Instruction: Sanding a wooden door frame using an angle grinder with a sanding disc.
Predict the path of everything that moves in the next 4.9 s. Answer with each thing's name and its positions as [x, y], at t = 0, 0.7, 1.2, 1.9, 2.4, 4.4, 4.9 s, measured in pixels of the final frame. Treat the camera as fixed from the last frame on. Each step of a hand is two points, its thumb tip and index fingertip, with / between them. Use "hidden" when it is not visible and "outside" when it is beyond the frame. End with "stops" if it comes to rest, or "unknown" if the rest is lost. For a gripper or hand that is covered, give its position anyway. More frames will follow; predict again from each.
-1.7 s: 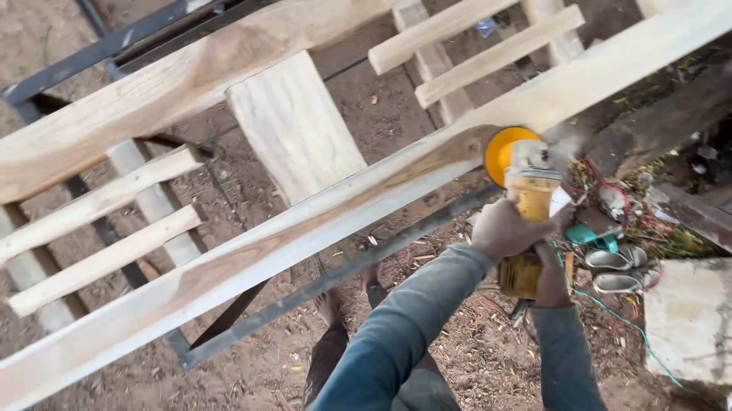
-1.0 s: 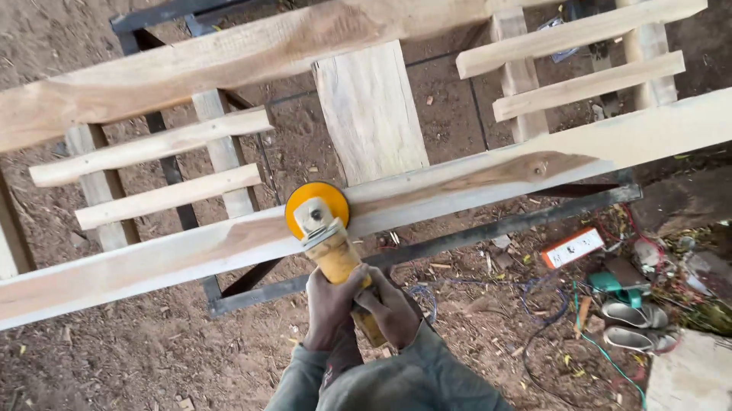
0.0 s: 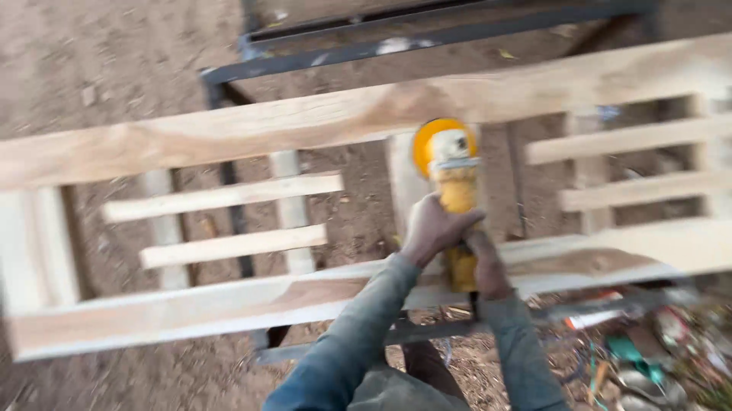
yellow angle grinder with sanding disc: [455, 192] [441, 304] [409, 182] [465, 281] [460, 249] hidden [550, 351]
left hand: [478, 214]/[461, 214] [458, 332]/[449, 313] [435, 213]/[424, 214] [490, 306]/[476, 296] [489, 274]/[473, 271] [458, 173]/[443, 125] [459, 353]/[456, 319]

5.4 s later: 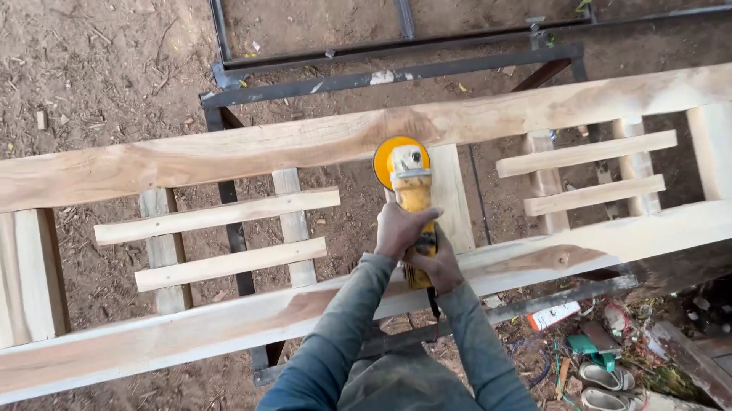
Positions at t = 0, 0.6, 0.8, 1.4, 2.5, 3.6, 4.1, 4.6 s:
yellow angle grinder with sanding disc: [413, 200] [437, 334] [447, 275] [432, 282] [481, 317] [477, 356] [435, 345] [541, 319]
left hand: [438, 208]/[426, 210] [462, 345]/[446, 327] [470, 293]/[455, 279] [461, 305]/[449, 298] [515, 348]/[495, 334] outside/[471, 397] [469, 363]/[461, 355] [571, 350]/[552, 340]
right hand: [407, 254]/[414, 227] [429, 405]/[436, 357] [436, 343]/[440, 310] [427, 353]/[433, 315] [461, 388]/[463, 351] outside/[469, 380] outside/[449, 369] [521, 378]/[517, 360]

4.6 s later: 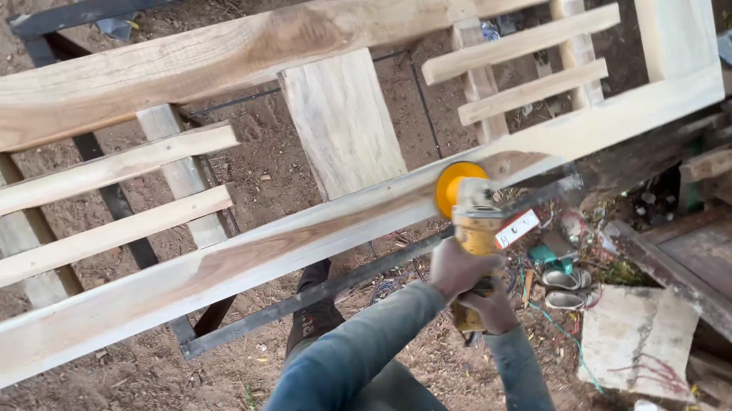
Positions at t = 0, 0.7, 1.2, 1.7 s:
yellow angle grinder with sanding disc: [476, 237] [489, 249] [479, 326] [463, 328]
left hand: [496, 263]/[482, 257] [512, 280]/[504, 272] [502, 379]/[501, 361] [475, 383]/[468, 347]
right hand: [458, 300]/[457, 284] [463, 304]/[469, 274] [444, 362]/[439, 331] [429, 388]/[460, 347]

